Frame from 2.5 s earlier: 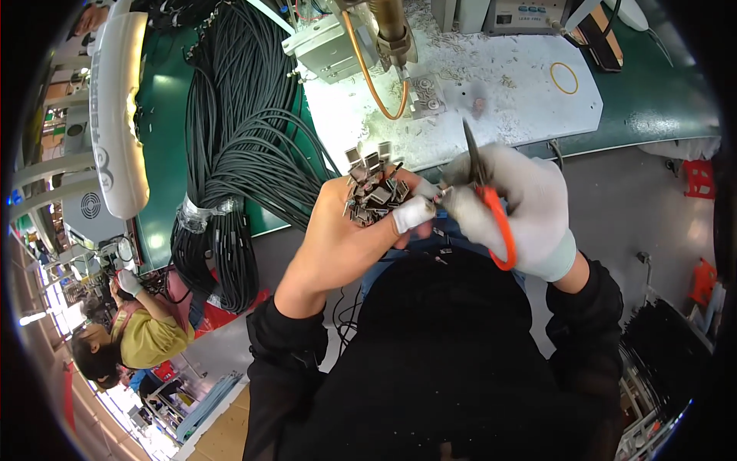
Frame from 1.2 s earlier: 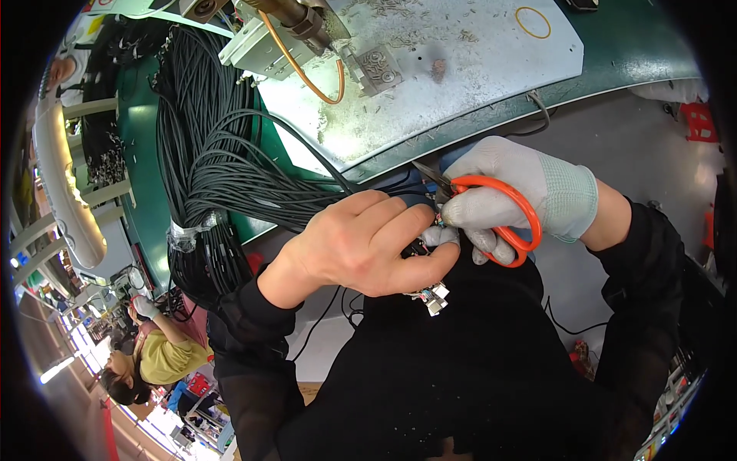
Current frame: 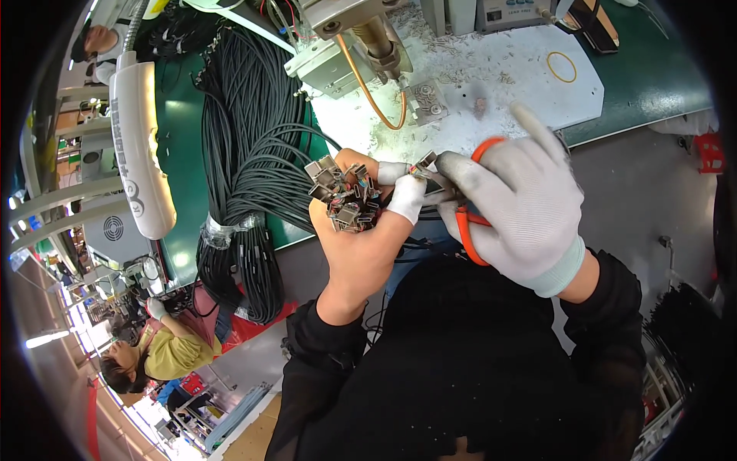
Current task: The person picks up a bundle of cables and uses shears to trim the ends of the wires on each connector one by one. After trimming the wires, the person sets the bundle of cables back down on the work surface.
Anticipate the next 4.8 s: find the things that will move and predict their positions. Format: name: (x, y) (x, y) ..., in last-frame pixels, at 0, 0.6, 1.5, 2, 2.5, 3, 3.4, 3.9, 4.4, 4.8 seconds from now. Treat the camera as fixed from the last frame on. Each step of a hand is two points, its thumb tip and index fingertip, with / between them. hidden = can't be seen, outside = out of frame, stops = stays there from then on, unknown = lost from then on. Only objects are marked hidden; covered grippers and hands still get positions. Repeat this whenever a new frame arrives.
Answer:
left hand: (409, 186)/(391, 179) (418, 193)/(391, 176) (381, 159)/(376, 158) (384, 112)/(382, 114) (387, 106)/(386, 109) (387, 105)/(382, 111) (376, 120)/(386, 126) (430, 207)/(431, 199) (439, 222)/(439, 197) (453, 253)/(463, 238)
right hand: (462, 197)/(460, 165) (447, 220)/(452, 199) (452, 191)/(452, 193) (414, 91)/(436, 110) (413, 98)/(434, 114) (412, 92)/(431, 114) (438, 110)/(450, 122) (457, 185)/(455, 185) (469, 193)/(480, 222) (478, 213)/(495, 249)

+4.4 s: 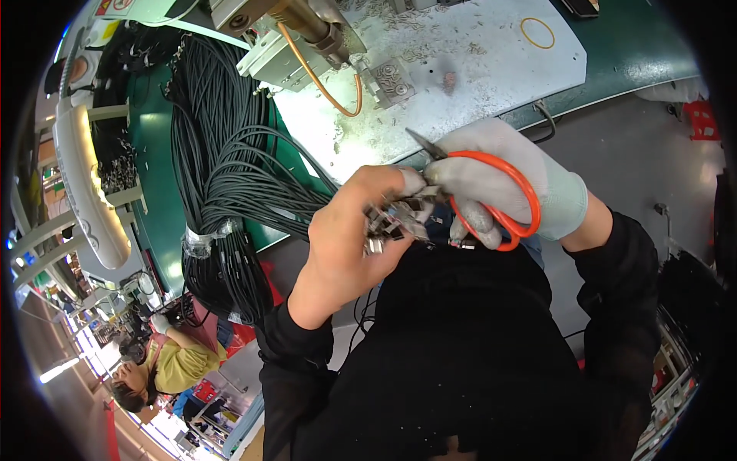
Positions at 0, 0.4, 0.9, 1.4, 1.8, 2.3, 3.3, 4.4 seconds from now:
left hand: (412, 209)/(408, 182) (432, 240)/(441, 224) (433, 249)/(447, 252) (410, 201)/(406, 179) (391, 186)/(381, 172) (407, 189)/(392, 162) (343, 98)/(342, 104) (350, 100)/(341, 81)
right hand: (441, 175)/(458, 206) (453, 196)/(477, 233) (460, 214)/(479, 249) (440, 200)/(446, 185) (453, 177)/(440, 154) (435, 211)/(442, 195) (385, 76)/(407, 93) (372, 81)/(390, 91)

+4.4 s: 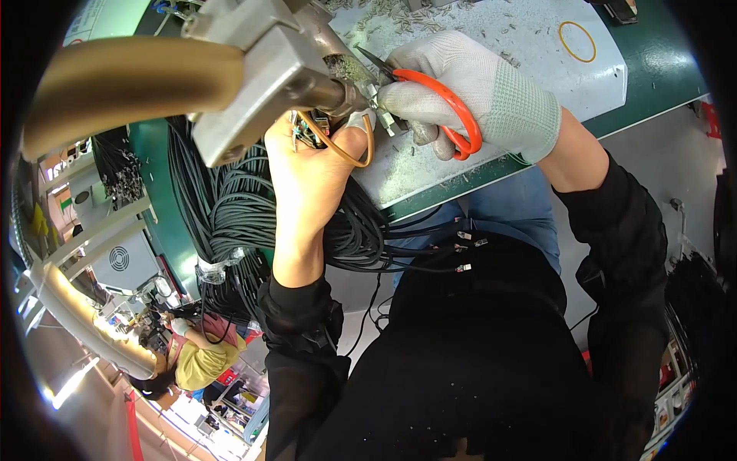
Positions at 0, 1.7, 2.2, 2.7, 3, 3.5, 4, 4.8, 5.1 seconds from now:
left hand: (359, 124)/(347, 100) (418, 228)/(398, 203) (425, 215)/(399, 212) (415, 215)/(401, 196) (348, 141)/(349, 134) (359, 114)/(357, 113) (355, 115)/(350, 121) (412, 261)/(419, 240) (434, 253)/(425, 220)
right hand: (384, 108)/(406, 115) (479, 217)/(473, 201) (461, 269)/(464, 245) (456, 239)/(453, 228) (442, 128)/(462, 149) (382, 89)/(409, 107) (383, 95)/(408, 115) (460, 209)/(463, 194) (473, 243)/(484, 232)

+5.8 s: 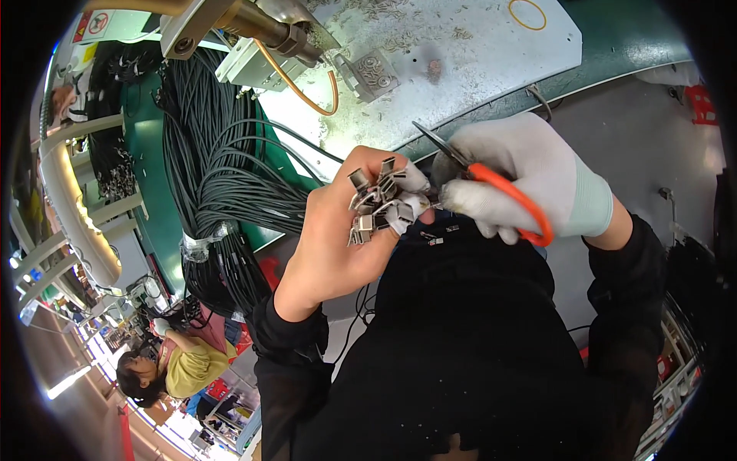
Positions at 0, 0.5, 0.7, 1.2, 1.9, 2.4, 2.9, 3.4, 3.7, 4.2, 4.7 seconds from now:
left hand: (407, 200)/(403, 168) (407, 213)/(410, 179) (414, 216)/(419, 188) (401, 196)/(400, 168) (383, 172)/(365, 152) (390, 173)/(363, 156) (348, 144)/(341, 133) (332, 87)/(327, 84) (340, 91)/(330, 77) (339, 106)/(330, 86) (336, 115)/(332, 110)
right hand: (460, 196)/(467, 199) (445, 181)/(462, 204) (453, 182)/(476, 216) (436, 189)/(441, 175) (429, 210)/(438, 193) (430, 164)/(429, 144) (422, 156)/(435, 156) (353, 57)/(380, 79) (347, 64)/(377, 78) (360, 62)/(376, 75) (373, 74)/(387, 86)

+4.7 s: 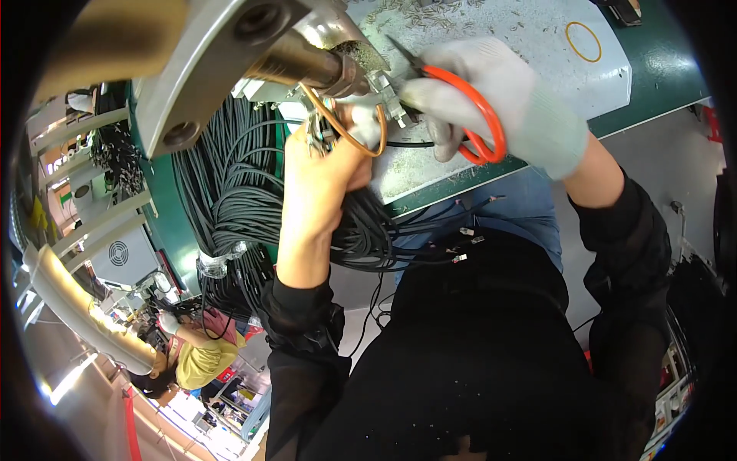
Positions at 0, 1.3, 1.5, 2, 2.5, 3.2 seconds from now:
left hand: (369, 138)/(363, 130) (396, 204)/(405, 197) (410, 213)/(418, 200) (440, 247)/(426, 219) (434, 231)/(415, 223) (436, 221)/(420, 210)
right hand: (419, 101)/(430, 112) (485, 250)/(509, 232) (518, 223)/(530, 207) (479, 242)/(487, 231) (486, 218)/(490, 201) (473, 227)/(473, 208)

